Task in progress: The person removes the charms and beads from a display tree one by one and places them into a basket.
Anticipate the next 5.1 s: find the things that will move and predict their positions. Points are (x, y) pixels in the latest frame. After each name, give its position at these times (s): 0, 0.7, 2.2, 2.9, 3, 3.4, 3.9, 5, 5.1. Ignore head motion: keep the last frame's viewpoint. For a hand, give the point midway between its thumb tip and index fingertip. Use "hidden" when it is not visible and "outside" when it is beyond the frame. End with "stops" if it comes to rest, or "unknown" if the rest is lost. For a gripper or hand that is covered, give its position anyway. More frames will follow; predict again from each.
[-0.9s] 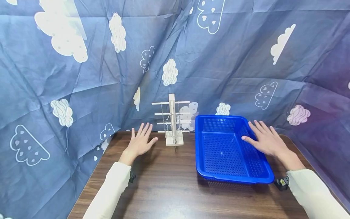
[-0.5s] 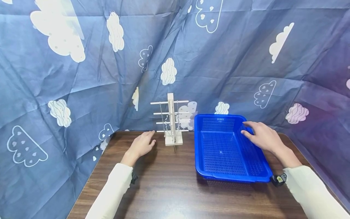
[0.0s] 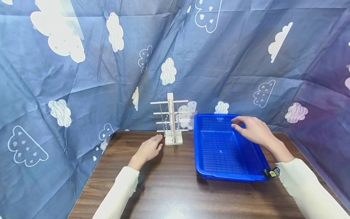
left hand: (167, 140) (174, 144) (178, 146) stops
right hand: (237, 123) (213, 114) (177, 106) (177, 106) (177, 106) (177, 107) stops

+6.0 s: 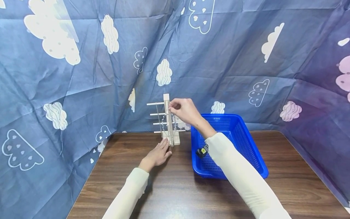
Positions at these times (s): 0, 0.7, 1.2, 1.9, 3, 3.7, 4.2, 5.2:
thin silver chain necklace with pendant: (171, 130) (169, 129) (169, 125) (181, 118) (192, 107) (201, 104) (206, 104) (210, 109)
right hand: (175, 109) (172, 108) (173, 103) (184, 93) (199, 80) (209, 77) (216, 76) (220, 85)

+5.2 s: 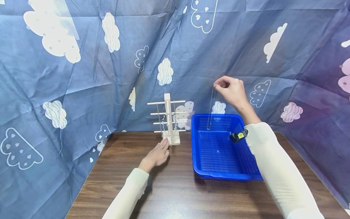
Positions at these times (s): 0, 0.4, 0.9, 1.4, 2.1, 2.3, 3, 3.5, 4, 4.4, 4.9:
thin silver chain necklace with pendant: (211, 109) (210, 113) (209, 119) (209, 124) (210, 129) (210, 131) (209, 135) (209, 139) (209, 139) (209, 139) hidden
right hand: (221, 85) (220, 91) (218, 98) (218, 105) (217, 113) (216, 116) (216, 125) (216, 128) (210, 125) (200, 122) (188, 118)

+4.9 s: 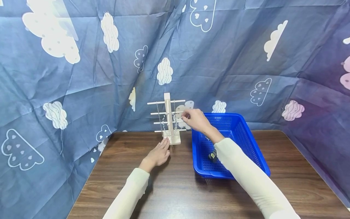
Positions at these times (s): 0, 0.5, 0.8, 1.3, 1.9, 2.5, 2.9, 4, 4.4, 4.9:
white beaded bracelet: (170, 125) (170, 125) (170, 125) (170, 125) (170, 125) (171, 125) (172, 126) (171, 131) (172, 134) (174, 133)
right hand: (188, 117) (182, 117) (182, 116) (180, 118) (180, 118) (181, 117) (182, 116) (180, 123) (179, 123) (182, 121)

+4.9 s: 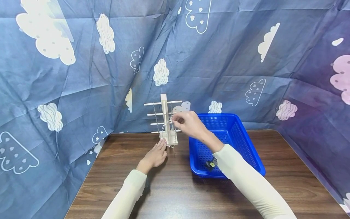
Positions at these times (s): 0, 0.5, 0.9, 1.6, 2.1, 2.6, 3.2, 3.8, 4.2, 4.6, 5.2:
white beaded bracelet: (171, 134) (174, 128) (179, 123) (189, 114) (197, 108) (208, 106) (214, 112) (215, 123) (213, 127) (213, 132) (216, 137)
right hand: (179, 122) (182, 117) (187, 109) (199, 99) (211, 94) (222, 91) (228, 99) (228, 111) (225, 116) (223, 121) (229, 129)

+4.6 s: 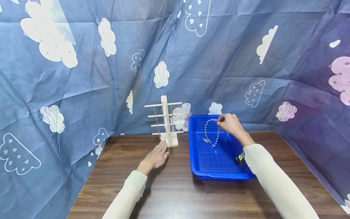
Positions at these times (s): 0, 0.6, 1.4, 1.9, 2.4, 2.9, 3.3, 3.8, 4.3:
white beaded bracelet: (212, 133) (215, 138) (218, 140) stops
right hand: (223, 123) (229, 130) (229, 131) (218, 126) (208, 121) (195, 115) (186, 110) (181, 108) (177, 107)

